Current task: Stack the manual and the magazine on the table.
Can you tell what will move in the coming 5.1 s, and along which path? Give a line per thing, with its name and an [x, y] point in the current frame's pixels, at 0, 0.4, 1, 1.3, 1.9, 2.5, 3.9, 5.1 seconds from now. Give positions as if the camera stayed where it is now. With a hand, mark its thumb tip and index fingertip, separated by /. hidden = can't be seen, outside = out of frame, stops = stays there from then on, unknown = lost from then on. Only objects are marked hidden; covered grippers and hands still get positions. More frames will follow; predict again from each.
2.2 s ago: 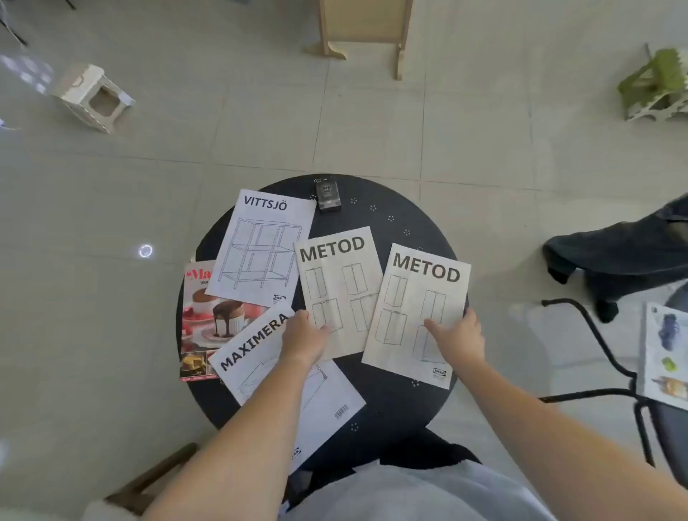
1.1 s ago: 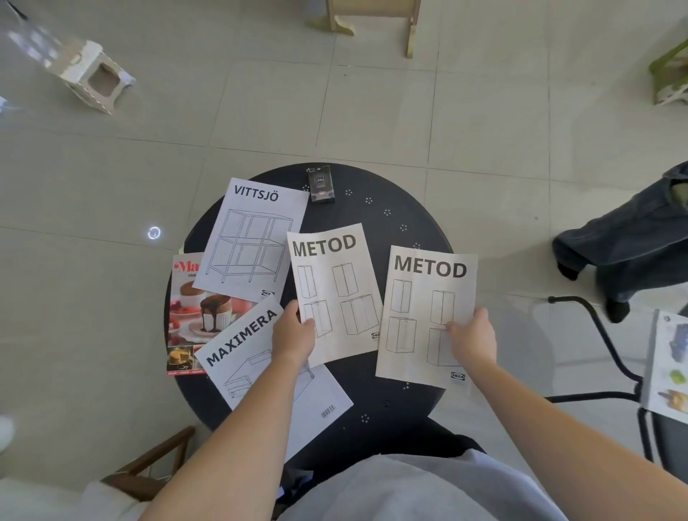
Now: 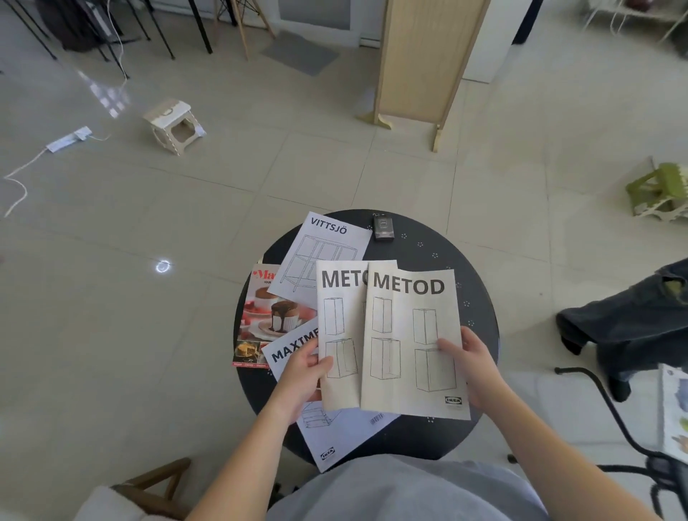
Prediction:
cream METOD manual: [414, 343] [383, 339] [396, 344] [413, 349] [426, 355] [427, 358] [431, 347] [434, 332]
cream METOD manual: [346, 334] [326, 331] [339, 340] [357, 335] [367, 346] [367, 346] [373, 328] [382, 307]
white MAXIMERA manual: [328, 414] [328, 414] [328, 414] [322, 383] [324, 384] [328, 385] [352, 361] [359, 337]
left hand: [330, 358]/[336, 340] [331, 365]/[333, 347] [299, 373]/[303, 377] [290, 399]/[280, 400] [299, 408]/[298, 411] [297, 392]/[305, 383] [356, 356]/[363, 344] [312, 317]/[310, 315]
right hand: [441, 340]/[441, 331] [409, 346]/[407, 337] [418, 363]/[416, 350] [435, 373]/[434, 358] [449, 374]/[445, 359] [450, 373]/[445, 360] [451, 365]/[446, 352] [446, 349]/[442, 339]

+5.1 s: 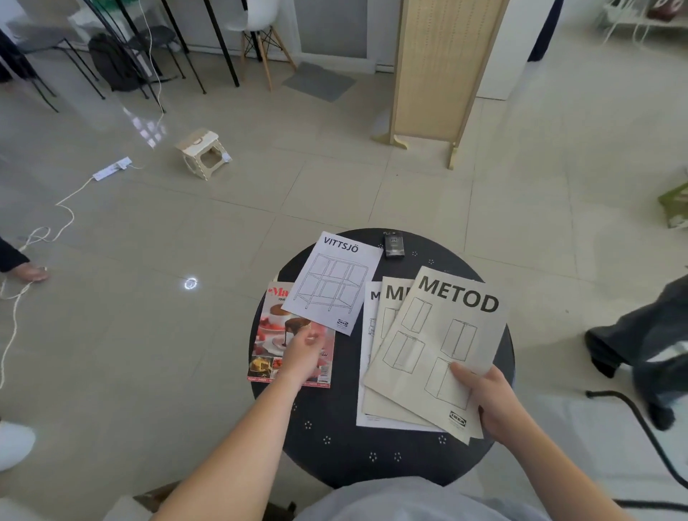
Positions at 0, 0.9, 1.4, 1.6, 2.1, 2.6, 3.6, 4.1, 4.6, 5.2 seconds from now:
cream METOD manual: [440, 350] [428, 341] [426, 339] [422, 338] [422, 332] [449, 338] [449, 345] [435, 348] [427, 342] [414, 343]
cream METOD manual: [388, 324] [384, 310] [383, 306] [379, 305] [374, 301] [398, 299] [400, 300] [387, 305] [378, 301] [371, 299]
white MAXIMERA manual: [369, 354] [360, 335] [357, 329] [354, 328] [348, 328] [369, 326] [379, 323] [366, 333] [357, 329] [350, 325]
white VITTSJÖ manual: [333, 283] [333, 278] [328, 281] [322, 287] [320, 300] [344, 317] [367, 324] [359, 337] [351, 341] [345, 337]
left hand: [321, 334]/[320, 331] [307, 296]/[288, 292] [290, 300]/[295, 291] [283, 307]/[290, 298] [286, 337]/[291, 322] [324, 362]/[324, 343] [373, 388]/[376, 360] [363, 390]/[368, 364] [295, 350]/[291, 348] [279, 339]/[255, 339]
right hand: [452, 368]/[449, 358] [430, 357]/[429, 348] [427, 354]/[426, 346] [423, 353]/[423, 347] [426, 351]/[425, 341] [453, 359]/[448, 346] [462, 365]/[457, 350] [448, 370]/[445, 350] [436, 365]/[433, 346] [420, 363]/[418, 349]

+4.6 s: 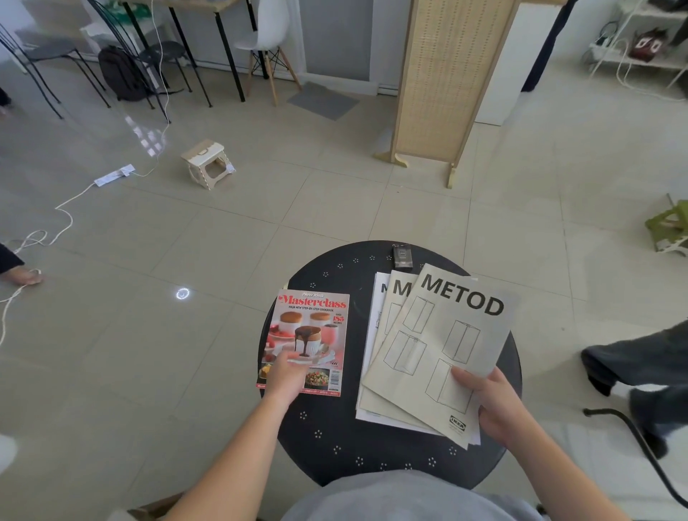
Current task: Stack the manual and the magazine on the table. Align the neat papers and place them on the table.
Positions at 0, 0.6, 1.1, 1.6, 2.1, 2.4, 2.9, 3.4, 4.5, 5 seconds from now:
cream METOD manual: [444, 349] [429, 350] [424, 352] [416, 352] [432, 349] [468, 345] [467, 349] [425, 377] [404, 373] [403, 366]
cream METOD manual: [394, 308] [385, 307] [383, 310] [373, 310] [385, 302] [420, 294] [410, 304] hidden hidden hidden
white MAXIMERA manual: [374, 335] [365, 332] [361, 333] [353, 335] [364, 325] [395, 316] [390, 330] hidden hidden hidden
white VITTSJÖ manual: [367, 348] [356, 342] [353, 344] [346, 347] [355, 337] [386, 328] [384, 333] hidden hidden hidden
Masterclass food magazine: [304, 342] [304, 342] [305, 338] [308, 337] [334, 339] [367, 336] [376, 346] hidden hidden hidden
left hand: [310, 356]/[305, 354] [290, 346]/[265, 346] [293, 348]/[260, 346] [300, 344]/[292, 329] [342, 344]/[340, 325] [382, 346]/[382, 331] [412, 367]/[403, 340] [379, 386]/[386, 371] [373, 376]/[374, 362] [371, 370]/[374, 351]
right hand: [454, 372]/[449, 353] [436, 371]/[433, 357] [430, 372]/[429, 359] [422, 374]/[421, 359] [440, 372]/[437, 356] [480, 373]/[477, 355] [476, 379]/[473, 355] [444, 383]/[435, 371] [433, 382]/[429, 360] [439, 370]/[437, 353]

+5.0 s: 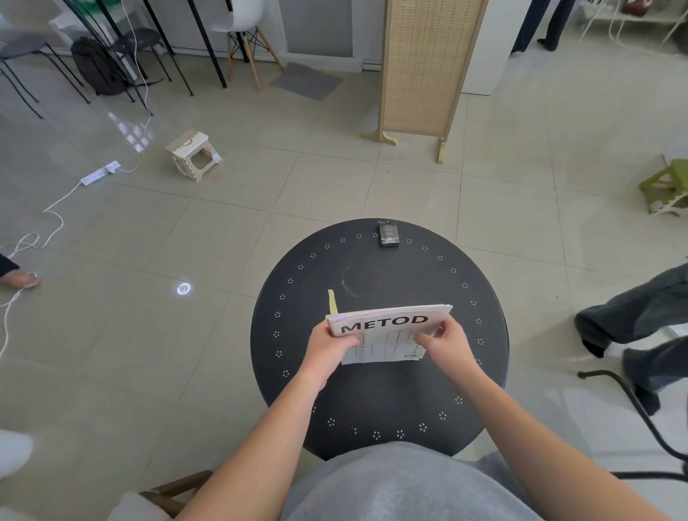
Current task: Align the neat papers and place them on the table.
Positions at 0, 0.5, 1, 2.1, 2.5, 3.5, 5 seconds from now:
cream METOD manual: [387, 336] [385, 337] [386, 340] [382, 330] [365, 349] [327, 325] [327, 321]
left hand: [357, 343]/[359, 325] [360, 345]/[362, 327] [358, 346]/[360, 329] [348, 337]/[347, 330] [334, 344]/[329, 337] [293, 323]/[291, 315] [338, 315]/[329, 293]
right hand: [422, 338]/[419, 322] [421, 310]/[414, 314] [419, 345]/[418, 326] [420, 334]/[414, 330] [400, 340]/[398, 335] [357, 315]/[355, 314] [378, 326]/[379, 317]

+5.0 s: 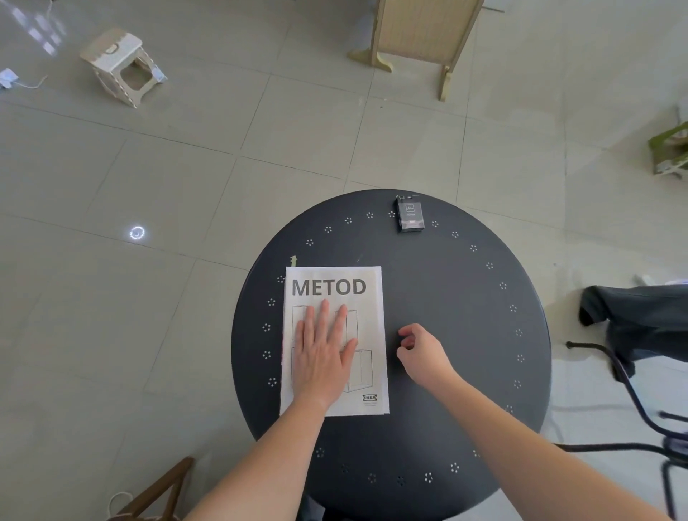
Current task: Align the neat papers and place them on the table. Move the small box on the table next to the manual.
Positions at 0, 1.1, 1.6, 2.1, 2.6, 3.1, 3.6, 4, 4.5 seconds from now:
small black box: [410, 214] [410, 214] [408, 210] [411, 216] [422, 271] [417, 319] [419, 330] [418, 329] [422, 337]
right hand: [405, 348]/[403, 332] [399, 233]/[422, 217] [394, 217]/[422, 212] [405, 225]/[427, 220] [414, 283]/[433, 279] [408, 332]/[428, 325] [407, 343]/[428, 339] [404, 340]/[430, 335] [427, 369]/[450, 355]

